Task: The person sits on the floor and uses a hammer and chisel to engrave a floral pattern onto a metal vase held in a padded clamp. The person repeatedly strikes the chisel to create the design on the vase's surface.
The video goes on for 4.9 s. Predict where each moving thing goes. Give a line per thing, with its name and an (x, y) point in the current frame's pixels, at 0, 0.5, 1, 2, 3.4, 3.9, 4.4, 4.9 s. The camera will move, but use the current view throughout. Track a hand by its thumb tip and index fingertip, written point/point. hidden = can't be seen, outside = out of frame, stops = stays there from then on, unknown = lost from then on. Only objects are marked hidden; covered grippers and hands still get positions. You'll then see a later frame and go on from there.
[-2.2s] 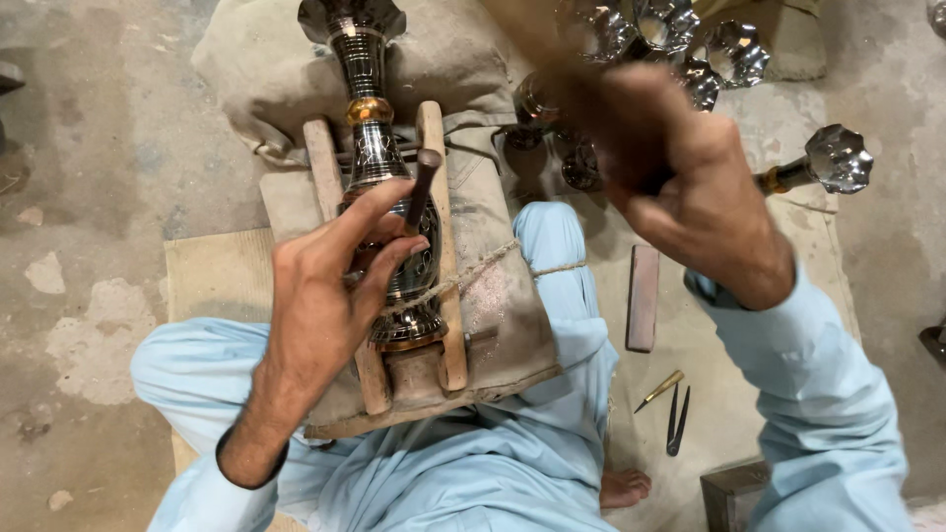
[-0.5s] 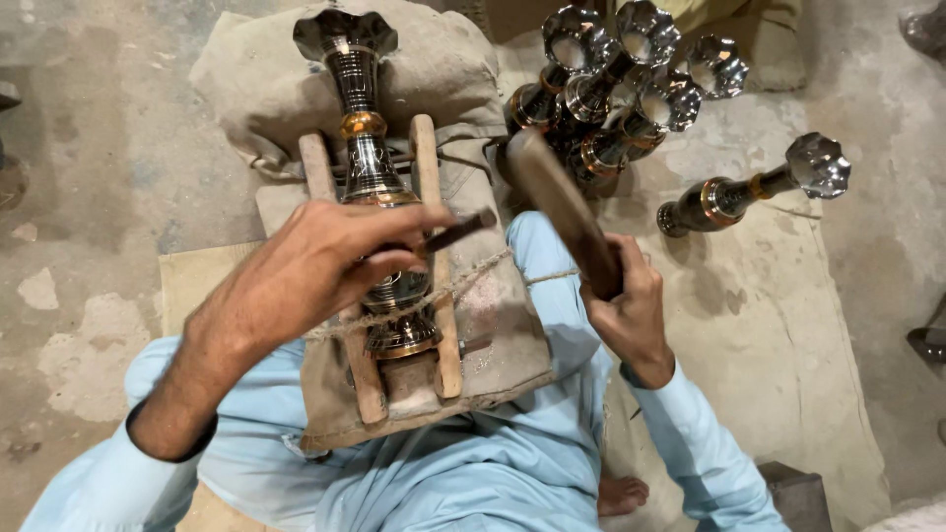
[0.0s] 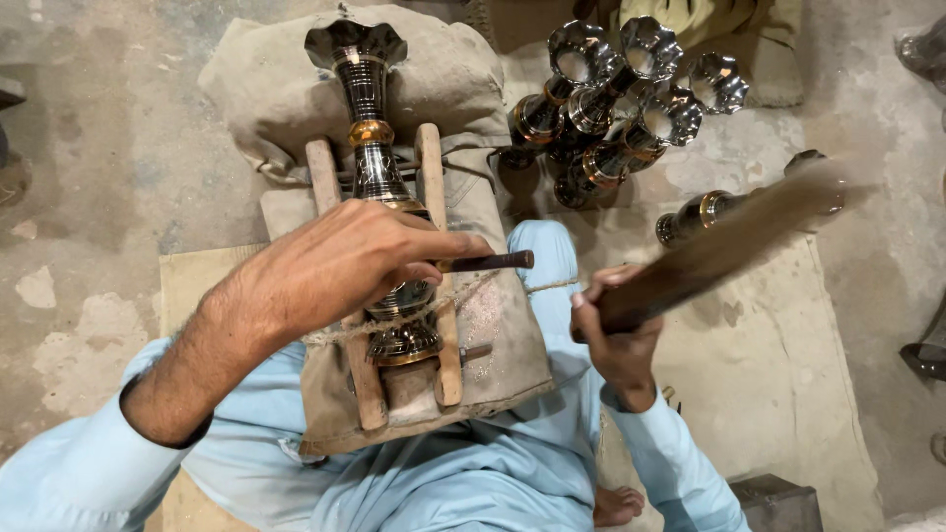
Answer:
wooden mallet stick: (702, 254) (596, 240) (584, 238) (506, 90) (472, 134) (492, 136) (497, 146) (515, 156)
dark metal chisel: (476, 263) (481, 240) (485, 243) (403, 194) (378, 219) (401, 206) (414, 209) (441, 208)
left hand: (421, 271)/(488, 239) (443, 265)/(487, 221) (417, 253)/(484, 220) (404, 242)/(386, 183) (405, 243)/(352, 196) (409, 247)/(384, 187) (415, 244)/(398, 182) (422, 251)/(432, 190)
right hand: (580, 301)/(606, 276) (565, 308)/(589, 296) (575, 300)/(595, 272) (583, 142)/(537, 62) (546, 125)/(478, 67) (570, 142)/(528, 72) (594, 163)/(566, 85) (582, 202)/(588, 134)

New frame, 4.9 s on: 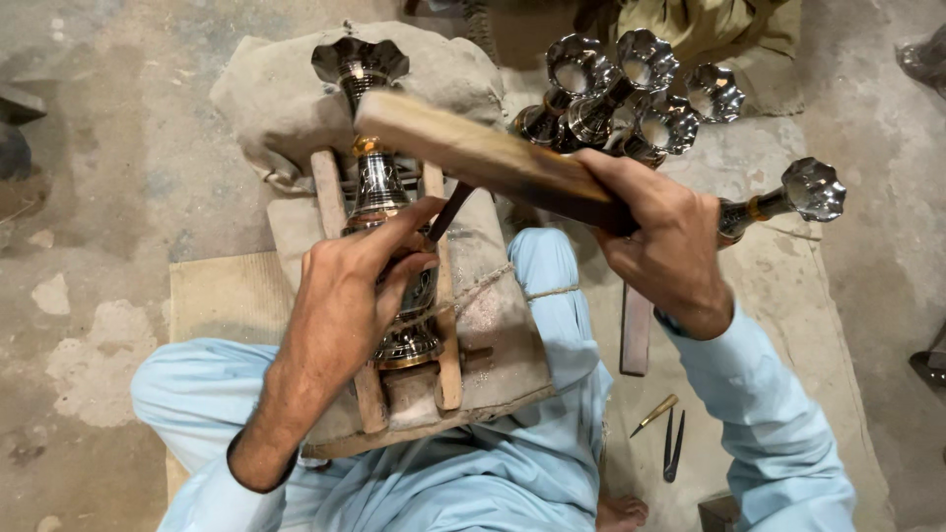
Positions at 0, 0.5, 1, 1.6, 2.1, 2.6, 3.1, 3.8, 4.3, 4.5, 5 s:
wooden mallet stick: (517, 167) (543, 200) (551, 267) (612, 189) (542, 153) (481, 120) (530, 139) (488, 127) (488, 115) (518, 127) (507, 128)
dark metal chisel: (445, 217) (466, 239) (468, 220) (474, 227) (443, 198) (389, 209) (387, 218) (375, 232) (396, 201) (406, 205) (422, 201)
left hand: (426, 259)/(436, 200) (438, 272)/(465, 213) (445, 256)/(474, 196) (437, 256)/(476, 202) (424, 237)/(438, 176) (412, 243)/(376, 193) (409, 244)/(366, 201) (406, 247)/(355, 213) (416, 240)/(383, 189) (415, 243)/(390, 188) (418, 250)/(408, 187)
right hand: (583, 212)/(589, 146) (583, 249)/(596, 211) (558, 304)/(564, 245) (605, 259)/(628, 197) (610, 199)/(597, 132) (555, 127)/(500, 67) (607, 141)/(526, 74) (575, 113)/(516, 45) (589, 120)/(535, 58) (597, 130)/(542, 66) (580, 146)/(547, 81)

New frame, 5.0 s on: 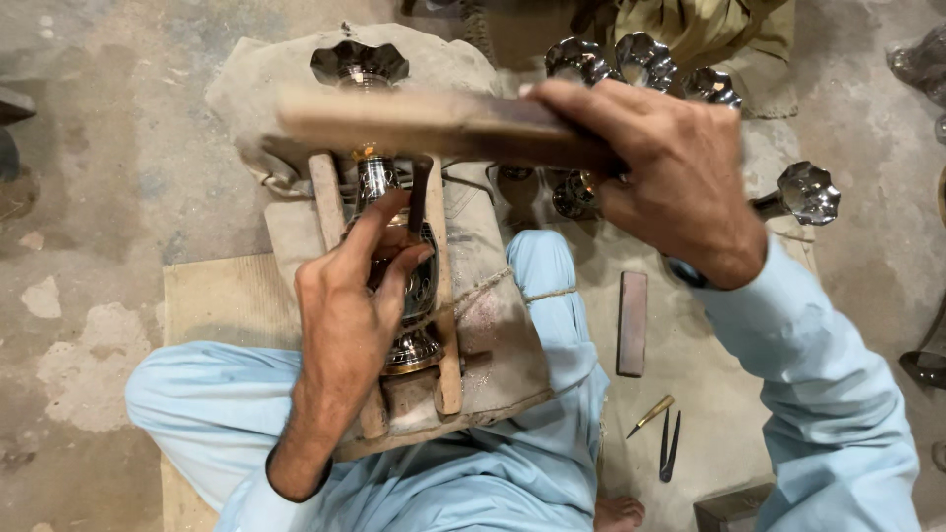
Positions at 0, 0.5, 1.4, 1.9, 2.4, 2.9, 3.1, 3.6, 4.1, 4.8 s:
wooden mallet stick: (503, 130) (523, 137) (551, 270) (564, 250) (562, 235) (605, 201) (581, 177) (534, 111) (491, 107) (498, 94)
dark metal chisel: (417, 202) (432, 203) (478, 232) (471, 235) (475, 226) (471, 212) (462, 205) (411, 195) (362, 217) (354, 225)
left hand: (413, 251)/(403, 189) (415, 254)/(419, 187) (442, 261)/(482, 211) (441, 252)/(478, 208) (441, 253)/(481, 209) (439, 246)/(472, 195) (438, 241)/(461, 190) (416, 232)/(403, 172) (401, 239)/(351, 205) (398, 232)/(342, 210)
right hand: (575, 149)/(542, 85) (603, 170)/(579, 104) (571, 302)/(562, 240) (576, 307)/(592, 259) (577, 304)/(591, 246) (604, 269)/(621, 208) (610, 245)/(618, 180) (612, 143)/(582, 76) (566, 105)/(495, 43) (567, 97)/(489, 25)

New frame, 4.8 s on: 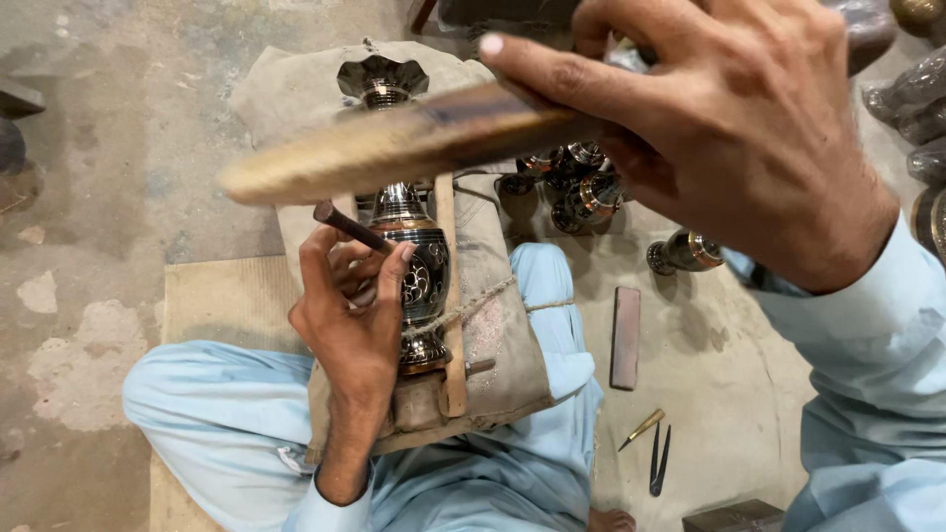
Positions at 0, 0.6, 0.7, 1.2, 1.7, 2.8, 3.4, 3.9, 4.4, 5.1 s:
wooden mallet stick: (517, 115) (495, 120) (491, 114) (542, 111) (553, 124) (535, 274) (572, 256) (648, 291) (577, 319) (619, 344)
dark metal chisel: (362, 233) (365, 233) (364, 226) (397, 216) (406, 208) (457, 216) (480, 251) (492, 261) (498, 261) (508, 292)
left hand: (405, 241)/(350, 218) (406, 245)/(352, 221) (404, 245)/(354, 215) (415, 243)/(375, 196) (423, 246)/(389, 195) (436, 259)/(455, 193) (445, 274)/(487, 230) (451, 283)/(498, 243) (457, 279)/(513, 248) (451, 271)/(527, 266)
right hand: (582, 121)/(515, 51) (549, 93)/(478, 65) (555, 90)/(481, 50) (591, 114)/(544, 53) (620, 135)/(575, 71) (592, 311)/(564, 249) (604, 302)/(628, 251) (598, 321)/(622, 301) (582, 354)/(595, 303) (589, 336)/(606, 325)

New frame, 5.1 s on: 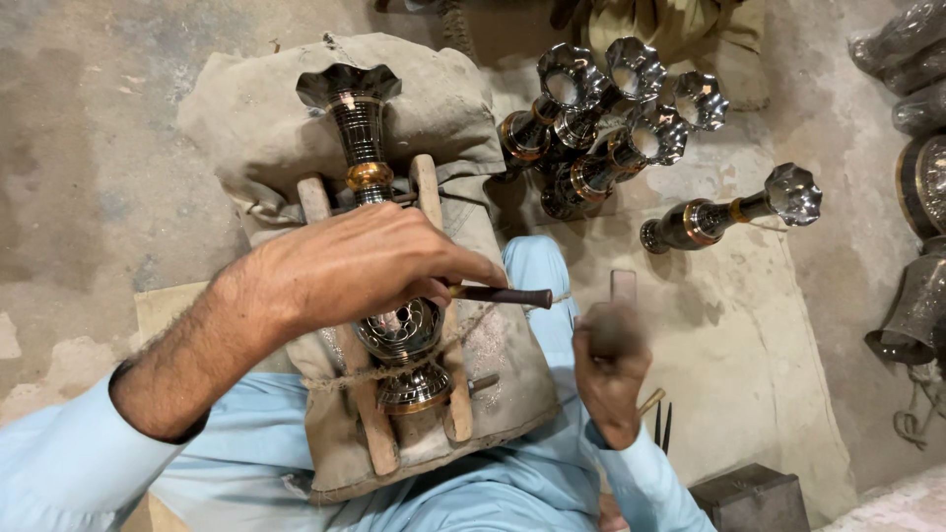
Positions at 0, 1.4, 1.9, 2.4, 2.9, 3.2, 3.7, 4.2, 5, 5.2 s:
wooden mallet stick: (610, 328) (613, 187) (557, 91) (550, 112) (589, 216) (575, 224) (586, 178) (604, 144) (623, 179) (564, 223)
dark metal chisel: (495, 296) (460, 227) (382, 207) (417, 205) (458, 240) (456, 243) (446, 224) (431, 210) (436, 218) (440, 229)
left hand: (434, 278)/(513, 267) (429, 273)/(454, 215) (400, 253)/(371, 185) (410, 248)/(409, 182) (425, 272)/(463, 217) (426, 277)/(463, 224) (418, 267)/(442, 205) (412, 254)/(424, 192) (414, 263)/(430, 203) (423, 269)/(442, 206)
right hand: (580, 322)/(597, 310) (608, 245)/(624, 175) (606, 145)/(558, 69) (616, 186)/(594, 92) (610, 269)/(622, 216) (601, 265)/(621, 209) (611, 235)/(616, 167) (615, 221)/(610, 140) (616, 248)/(616, 196) (602, 273)/(590, 214)

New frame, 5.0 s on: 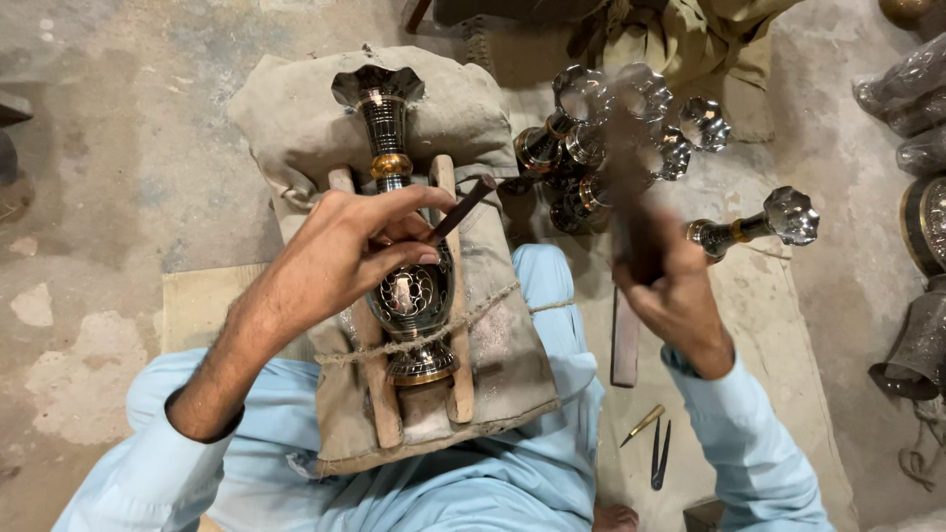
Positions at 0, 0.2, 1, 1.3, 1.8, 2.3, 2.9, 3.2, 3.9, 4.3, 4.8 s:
wooden mallet stick: (633, 192) (575, 232) (580, 274) (591, 204) (603, 162) (607, 201) (586, 222) (595, 222) (671, 302) (562, 254) (599, 198)
dark metal chisel: (457, 214) (459, 225) (480, 252) (461, 219) (445, 205) (464, 219) (468, 229) (467, 225) (411, 187) (429, 201) (429, 211)
left hand: (433, 255)/(452, 201) (442, 261)/(463, 203) (445, 272)/(480, 235) (438, 259)/(458, 205) (439, 255)/(439, 195) (441, 256)/(462, 200) (441, 263)/(473, 207) (443, 261)/(467, 206) (404, 229)/(397, 159) (408, 243)/(425, 187) (410, 246)/(434, 191)
right hand: (624, 257)/(626, 207) (610, 281)/(600, 223) (596, 309)/(618, 271) (620, 272)/(637, 210) (626, 242)/(642, 166) (622, 258)/(622, 191) (635, 264)/(644, 213) (626, 276)/(634, 224) (540, 339)/(551, 312) (586, 309)/(593, 248) (651, 245)/(641, 165)

